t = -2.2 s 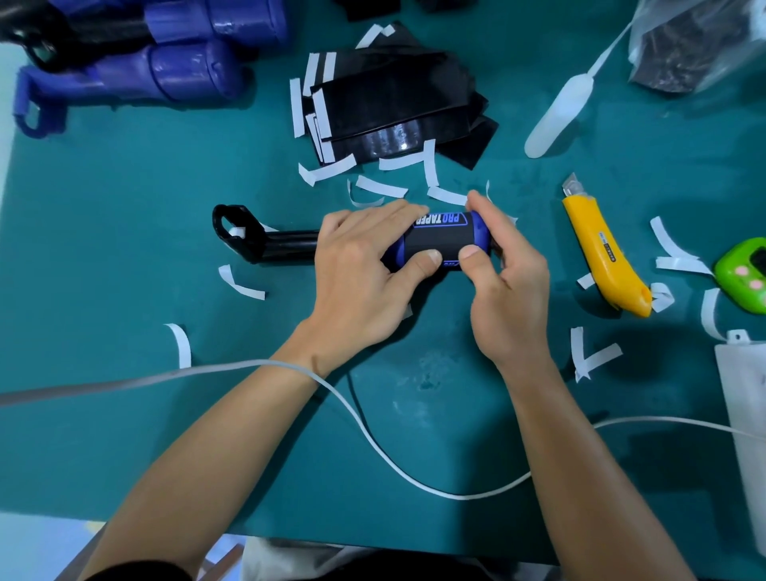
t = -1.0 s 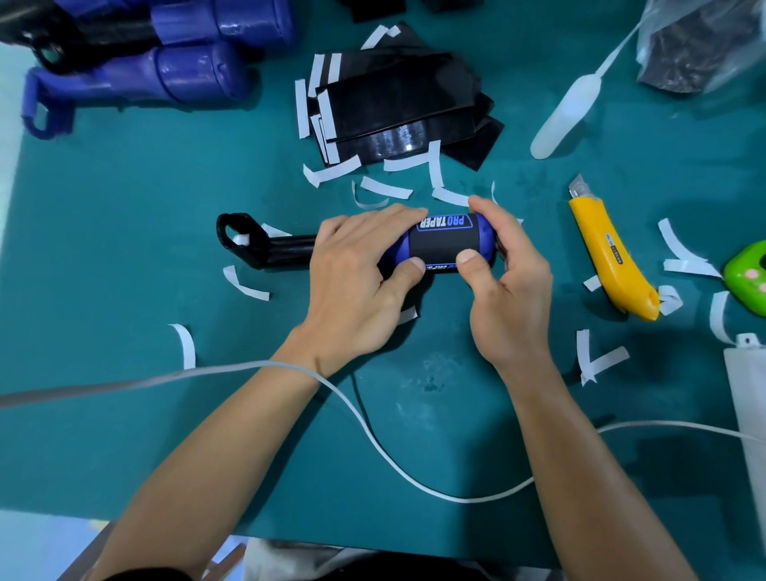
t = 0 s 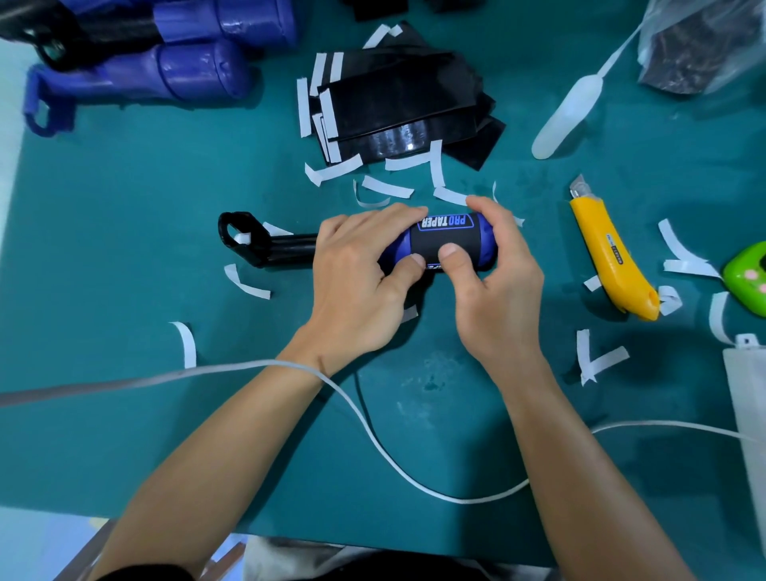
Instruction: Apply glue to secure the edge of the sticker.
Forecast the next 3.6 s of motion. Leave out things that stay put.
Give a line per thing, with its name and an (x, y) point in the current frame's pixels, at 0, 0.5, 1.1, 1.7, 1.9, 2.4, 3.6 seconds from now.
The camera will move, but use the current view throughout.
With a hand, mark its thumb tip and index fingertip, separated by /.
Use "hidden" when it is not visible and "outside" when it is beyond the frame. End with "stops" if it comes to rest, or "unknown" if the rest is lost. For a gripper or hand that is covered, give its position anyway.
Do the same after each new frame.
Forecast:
blue and black pump with sticker: (390, 248) (393, 247) (392, 245) (398, 243) (397, 244) (428, 262) (472, 318)
left hand: (415, 259)/(420, 211) (414, 234)/(419, 212) (403, 229)/(414, 206) (374, 227)/(383, 195) (417, 257)/(412, 206) (443, 291)/(445, 267) (439, 251)/(411, 213)
right hand: (450, 249)/(468, 204) (484, 244)/(477, 200) (494, 228)/(475, 199) (486, 233)/(470, 197) (463, 244)/(458, 205) (472, 234)/(460, 200) (465, 248)/(445, 204)

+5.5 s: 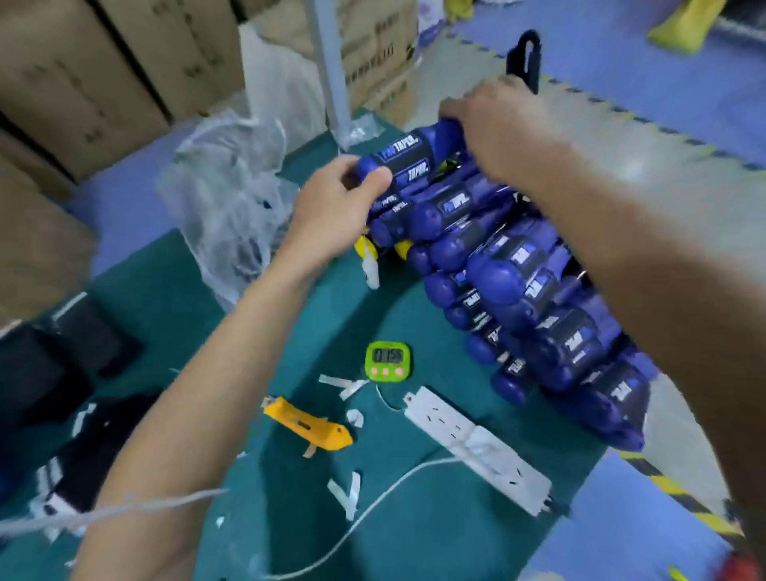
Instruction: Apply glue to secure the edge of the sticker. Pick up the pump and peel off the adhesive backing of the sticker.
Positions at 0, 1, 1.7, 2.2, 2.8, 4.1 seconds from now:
blue and black pump with sticker: (445, 138) (424, 168) hidden hidden hidden hidden
all-blue pump: outside outside outside outside (79, 579) (147, 532)
black ProTaper sticker: (127, 437) (127, 437) (127, 437) (127, 437) (127, 437) (230, 511)
left hand: (387, 170)/(379, 182) (367, 203)/(363, 182) (86, 480)/(96, 496) outside outside/(69, 562) (154, 533)/(143, 524)
right hand: (486, 128)/(456, 118) (451, 163)/(422, 149) (209, 446)/(198, 443) outside (138, 535)/(111, 505) (197, 507)/(186, 501)

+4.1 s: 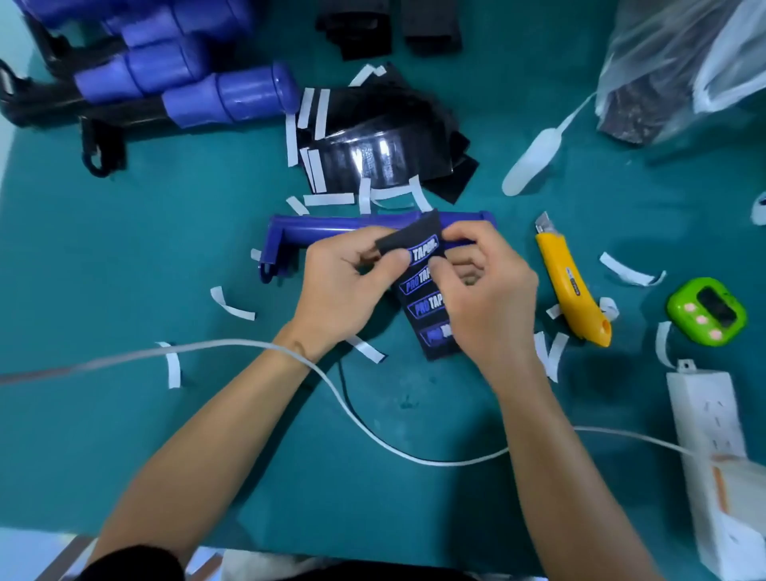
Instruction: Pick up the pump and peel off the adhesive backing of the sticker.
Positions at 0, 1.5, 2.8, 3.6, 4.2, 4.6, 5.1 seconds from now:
black ProTaper sticker: (425, 285) (403, 324) (402, 323) (407, 314) (403, 322) (402, 329) (403, 330)
white adhesive backing strip: hidden (395, 276) (397, 281) (391, 274) (417, 270) (416, 270) (423, 275)
left hand: (400, 246)/(410, 231) (391, 275)/(393, 279) (384, 277)/(388, 282) (376, 270)/(382, 263) (394, 288)/(398, 274) (393, 293)/(404, 287) (398, 294)/(410, 289)
right hand: (439, 260)/(442, 246) (413, 294)/(405, 305) (412, 292)/(403, 300) (412, 294)/(417, 302) (422, 280)/(419, 275) (417, 287)/(412, 297) (435, 286)/(427, 306)

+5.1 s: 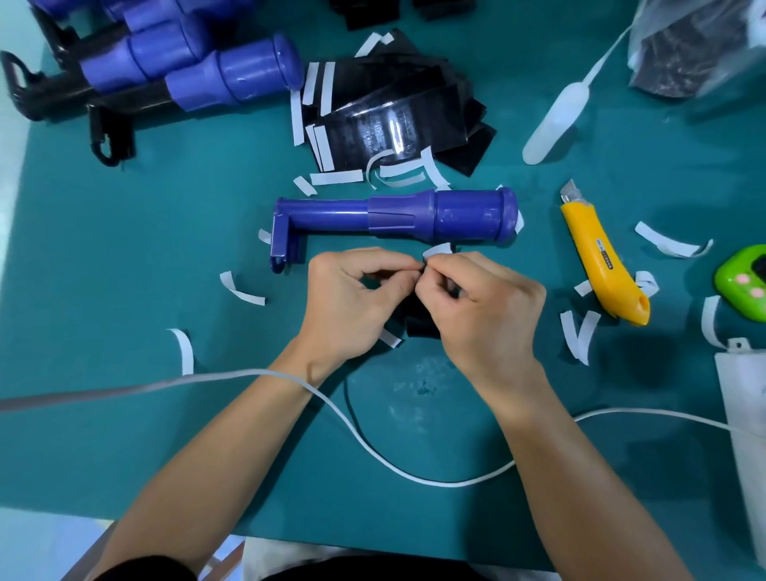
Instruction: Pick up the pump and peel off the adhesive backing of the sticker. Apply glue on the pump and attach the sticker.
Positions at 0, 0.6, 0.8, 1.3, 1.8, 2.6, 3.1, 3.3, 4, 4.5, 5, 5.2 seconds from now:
black ProTaper sticker: (416, 309) (426, 305) (424, 305) (430, 311) (426, 312) (436, 315) (444, 309) stops
white adhesive backing strip: (437, 250) (434, 243) (433, 243) (426, 252) (419, 251) (428, 273) (577, 220) (550, 232) (535, 237) stops
translucent glue bottle: (557, 122) (557, 122) (557, 122) (557, 122) (557, 122) (557, 122) (557, 122) (557, 122) (588, 112) (558, 221) (602, 221) (615, 211)
left hand: (410, 272)/(423, 265) (410, 264)/(417, 252) (411, 264)/(418, 253) (410, 272)/(418, 272) (400, 266)/(413, 266) (401, 277)/(410, 283) (400, 275)/(406, 280) (392, 259)/(399, 254) (415, 236)/(419, 179) (429, 233)/(416, 177) (424, 225)/(409, 182) (424, 226)/(411, 182)
right hand: (450, 262)/(442, 283) (438, 254)/(430, 247) (430, 257)/(428, 248) (427, 266)/(421, 257) (424, 268)/(415, 262) (434, 277)/(426, 275) (607, 231)/(595, 238) (589, 225)/(579, 226) (553, 139)/(600, 107) (529, 242)/(576, 208) (555, 245)/(576, 216) (596, 225)/(586, 212)

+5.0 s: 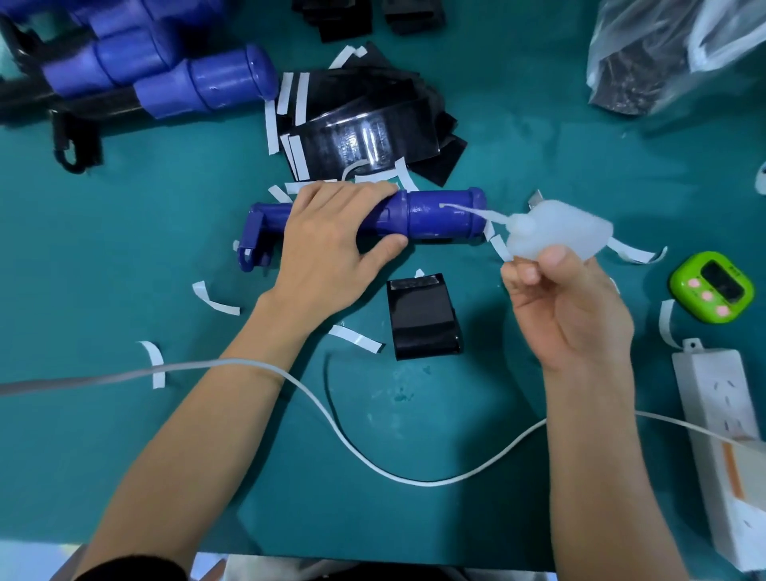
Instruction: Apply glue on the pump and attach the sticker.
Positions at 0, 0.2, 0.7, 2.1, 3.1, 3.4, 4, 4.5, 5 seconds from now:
translucent glue bottle: (560, 231) (571, 221) (591, 157) (518, 170) (514, 171) (523, 167) (505, 177) (513, 175) (539, 167)
right hand: (520, 253)/(539, 225) (557, 234)/(548, 221) (558, 165)/(548, 165) (461, 167)/(495, 182) (458, 168)/(485, 181) (462, 166)/(489, 174) (449, 171)/(473, 174) (456, 171)/(485, 174) (480, 168)/(520, 186)

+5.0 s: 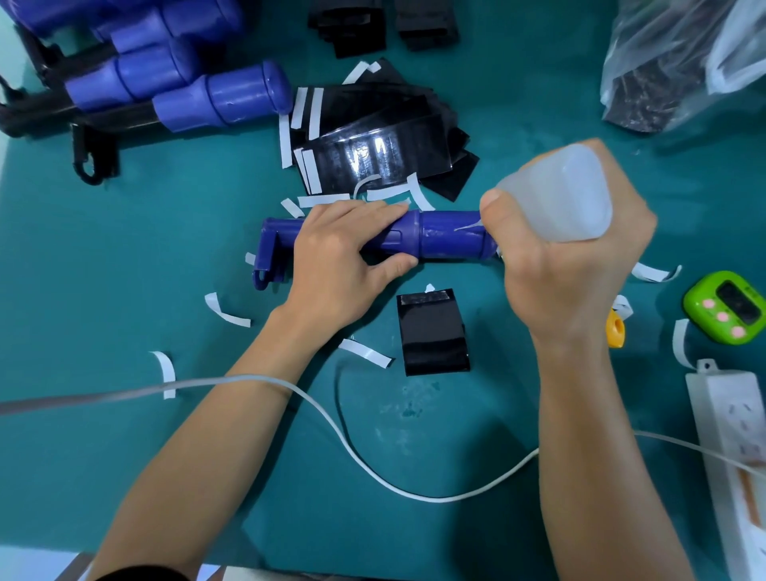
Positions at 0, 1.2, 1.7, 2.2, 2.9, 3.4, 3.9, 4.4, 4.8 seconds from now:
black ProTaper sticker: (433, 332) (433, 332) (433, 332) (433, 332) (433, 332) (433, 332) (433, 332) (433, 332) (428, 351)
translucent glue bottle: (558, 195) (562, 197) (537, 206) (534, 206) (555, 200) (655, 168) (535, 163) (560, 154) (560, 154)
right hand: (496, 192)/(536, 209) (504, 190)/(545, 206) (487, 200)/(518, 210) (481, 201)/(511, 209) (500, 195)/(542, 205) (568, 168)/(591, 177) (569, 163)/(566, 133) (522, 230)/(527, 216) (444, 345)/(463, 359)

